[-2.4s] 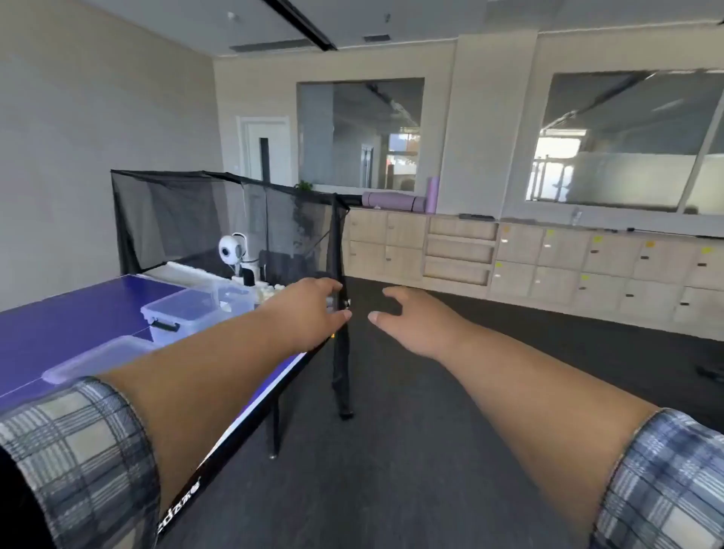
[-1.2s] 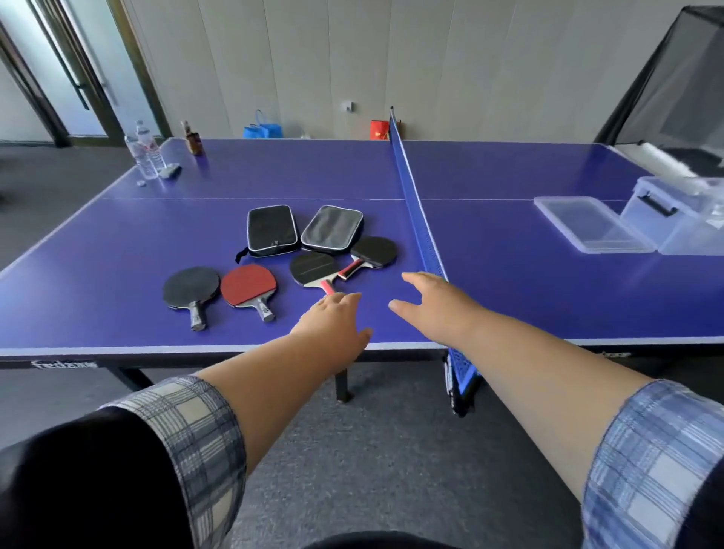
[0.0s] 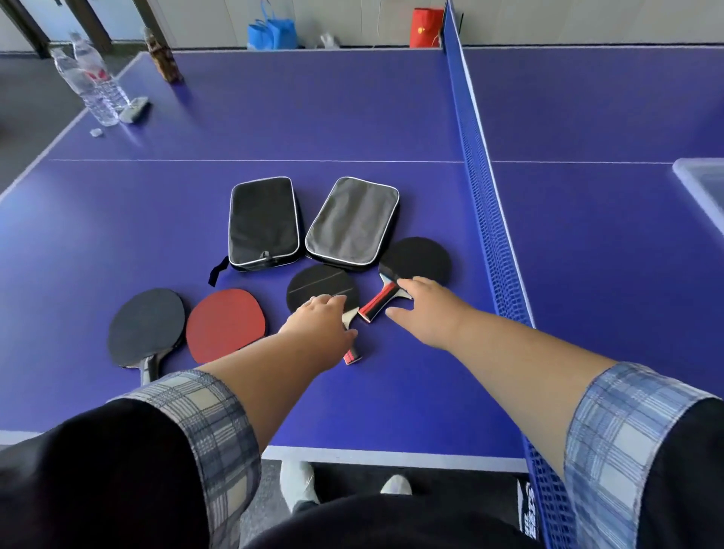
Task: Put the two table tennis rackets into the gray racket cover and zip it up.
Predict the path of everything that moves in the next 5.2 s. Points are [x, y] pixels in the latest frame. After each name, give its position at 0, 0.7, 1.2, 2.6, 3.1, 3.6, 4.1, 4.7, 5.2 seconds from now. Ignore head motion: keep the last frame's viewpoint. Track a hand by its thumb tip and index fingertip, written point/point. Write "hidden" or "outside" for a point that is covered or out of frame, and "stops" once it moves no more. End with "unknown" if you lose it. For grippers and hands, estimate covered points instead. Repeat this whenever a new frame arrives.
gray racket cover: [353, 222] [353, 222] [353, 218] [287, 262] [288, 281] stops
left hand: [355, 326]/[341, 291] [349, 265]/[351, 245] [349, 264]/[356, 243] unknown
right hand: [387, 309]/[399, 280] [374, 267]/[384, 263] [361, 249]/[361, 260] [244, 294]/[242, 268] [257, 334]/[261, 304] [301, 315]/[301, 290] [397, 307]/[398, 317] [403, 284]/[404, 292] [391, 294]/[416, 301]

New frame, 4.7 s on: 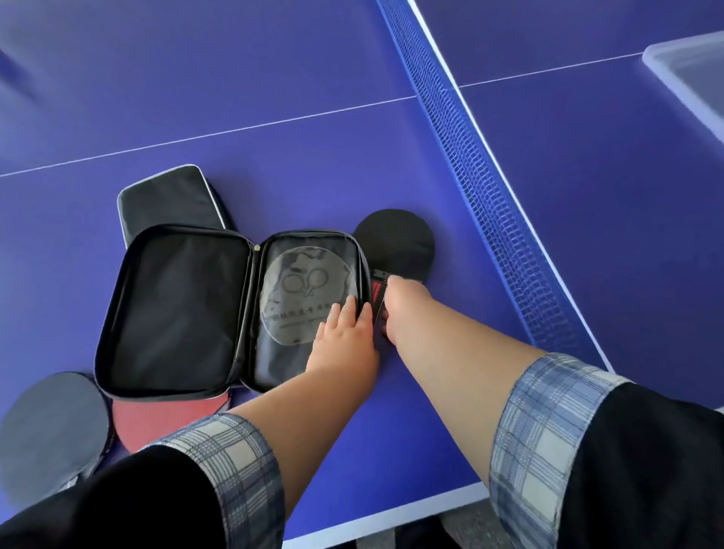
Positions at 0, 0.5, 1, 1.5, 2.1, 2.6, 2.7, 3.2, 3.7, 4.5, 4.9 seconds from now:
gray racket cover: [243, 311] [243, 311] [243, 311] [271, 298] [266, 306] [256, 312] stops
black racket with red handle: [394, 251] [398, 244] [366, 241] [235, 267] [199, 301] [191, 310] stops
black striped racket with red handle: [329, 381] [329, 381] [329, 381] [329, 381] [329, 381] [329, 381] [329, 381] [375, 355] [432, 258] [179, 303] [191, 300]
left hand: [363, 344]/[361, 296] [368, 316]/[342, 282] [317, 369]/[301, 322] [194, 330]/[204, 305] [173, 339]/[154, 339] [310, 366]/[311, 313] [322, 374]/[327, 316] [315, 366]/[328, 313] [324, 371]/[331, 318] [149, 324]/[127, 307] [152, 325]/[127, 309]
right hand: [390, 280]/[391, 286] [376, 292]/[406, 292] [363, 298]/[364, 303] [232, 324]/[247, 325] [203, 374]/[218, 363] [383, 328]/[390, 309] [392, 354]/[404, 323] [378, 351]/[395, 347] [452, 324]/[469, 332] [185, 376]/[215, 371] [180, 385]/[219, 364]

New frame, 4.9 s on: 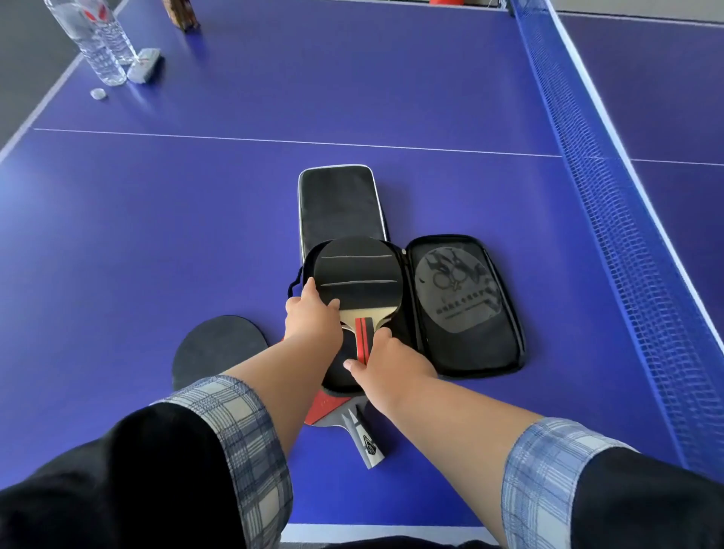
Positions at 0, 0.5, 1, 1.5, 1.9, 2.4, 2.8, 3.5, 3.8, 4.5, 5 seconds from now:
gray racket cover: [413, 308] [412, 311] [418, 309] [421, 303] [378, 272] [366, 302] [381, 301] [489, 324] [489, 327] [516, 331] [513, 333]
left hand: [330, 298]/[306, 277] [338, 299]/[319, 276] [350, 304]/[330, 282] [361, 311]/[345, 286] [326, 298]/[310, 294] [304, 295]/[323, 317] [350, 332]/[349, 340] [502, 386]/[502, 390] [454, 385]/[460, 399] [434, 335]/[421, 324] [416, 290]/[448, 283]
right hand: [350, 356]/[382, 348] [496, 310]/[518, 308] [510, 303]/[523, 311] [480, 286]/[482, 293] [380, 310]/[389, 297] [318, 334]/[329, 319] [341, 366]/[348, 330] [511, 399]/[487, 367] [485, 400]/[493, 376] [431, 316]/[441, 283] [423, 328]/[446, 292]

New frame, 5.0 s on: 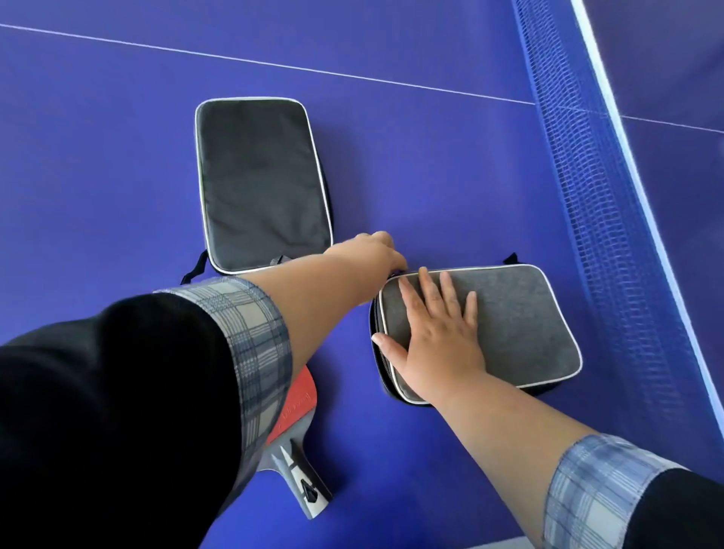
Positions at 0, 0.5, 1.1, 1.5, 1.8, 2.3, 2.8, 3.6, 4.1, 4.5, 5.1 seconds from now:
gray racket cover: [481, 331] [478, 329] [481, 326] [479, 323] [480, 327] [487, 333] [474, 321] [461, 324] [464, 329] [456, 334] [447, 337]
left hand: [367, 278]/[406, 267] [341, 302]/[347, 303] [383, 413]/[386, 420] [429, 405]/[427, 418] [447, 408]/[446, 429] [467, 409]/[470, 419] [447, 387]/[474, 339] [404, 389]/[471, 352] [496, 401]/[527, 358] [506, 393]/[533, 362] [505, 412]/[523, 384]
right hand: [377, 331]/[404, 280] [391, 318]/[410, 272] [402, 306]/[406, 268] [429, 313]/[411, 275] [464, 364]/[455, 320] [528, 386]/[521, 388] [459, 398]/[454, 396] [535, 404]/[535, 402] [570, 398]/[570, 413] [578, 377]/[570, 375] [556, 302]/[552, 304]

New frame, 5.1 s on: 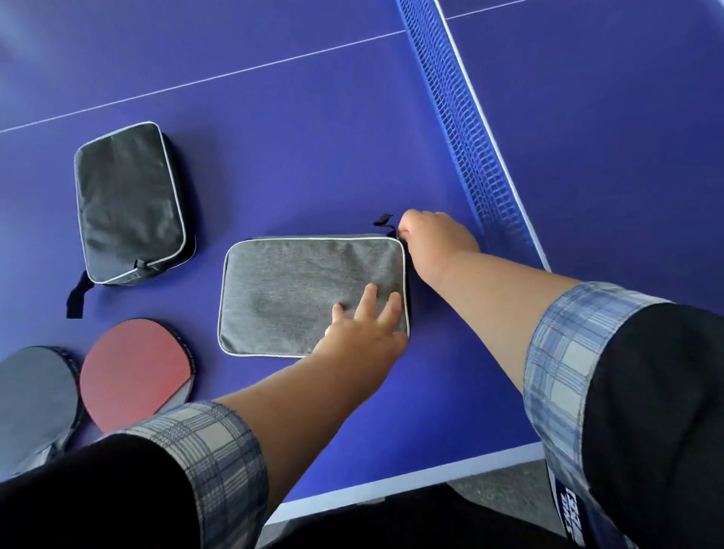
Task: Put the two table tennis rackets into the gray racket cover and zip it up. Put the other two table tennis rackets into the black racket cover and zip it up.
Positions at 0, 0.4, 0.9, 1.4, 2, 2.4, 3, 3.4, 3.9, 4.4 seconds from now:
gray racket cover: [313, 295] [314, 293] [320, 295] [397, 227] [409, 228] [409, 222] stops
black racket cover: [132, 204] [132, 204] [132, 204] [132, 204] [132, 204] [132, 204] [132, 204] [132, 204] [140, 203] [262, 249]
left hand: [374, 355]/[400, 324] [385, 351]/[390, 310] [250, 295]/[242, 298] [356, 151]/[356, 131] [374, 225]/[340, 184] [278, 307]/[274, 277] [90, 384]/[98, 354] [64, 276]/[63, 254] [104, 266]/[107, 253] [209, 324]/[211, 296]
right hand: [419, 234]/[413, 236] [405, 227]/[405, 220] [389, 282]/[388, 286] [424, 284]/[420, 292] [427, 287]/[423, 304] [333, 282]/[341, 288] [171, 325]/[192, 312] [156, 242]/[182, 246] [189, 263]/[163, 257] [321, 331]/[298, 322]

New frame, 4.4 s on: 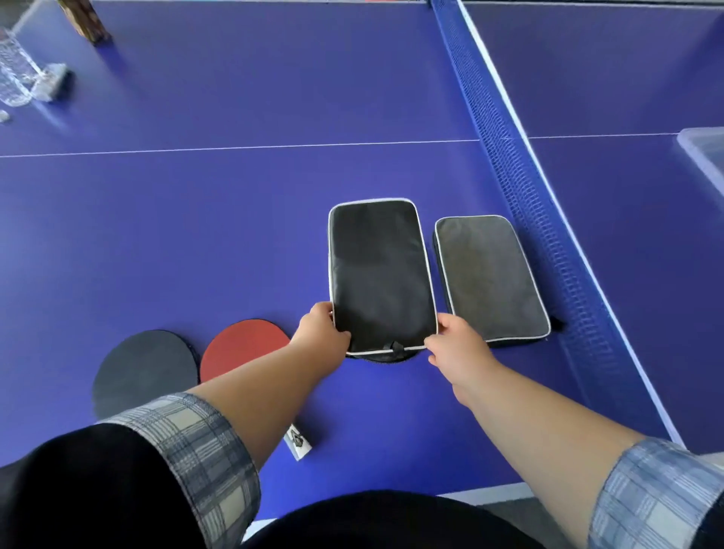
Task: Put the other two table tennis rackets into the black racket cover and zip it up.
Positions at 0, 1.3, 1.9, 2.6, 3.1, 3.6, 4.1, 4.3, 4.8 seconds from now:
black racket cover: [382, 278] [371, 290] [363, 306] [369, 307] [345, 306] [348, 310] [348, 313] [350, 315] [347, 307]
left hand: [342, 331]/[338, 309] [378, 314]/[345, 303] [320, 318]/[324, 291] [336, 313]/[349, 285] [258, 313]/[267, 284] [317, 285]/[326, 242] [348, 281]/[327, 241] [347, 282]/[328, 243] [279, 323]/[266, 280]
right hand: [439, 348]/[420, 338] [338, 356]/[350, 344] [397, 336]/[409, 300] [398, 347]/[414, 318] [398, 358]/[415, 320] [388, 309]/[411, 277] [365, 283]/[389, 252] [365, 282]/[389, 253] [353, 338]/[367, 303]

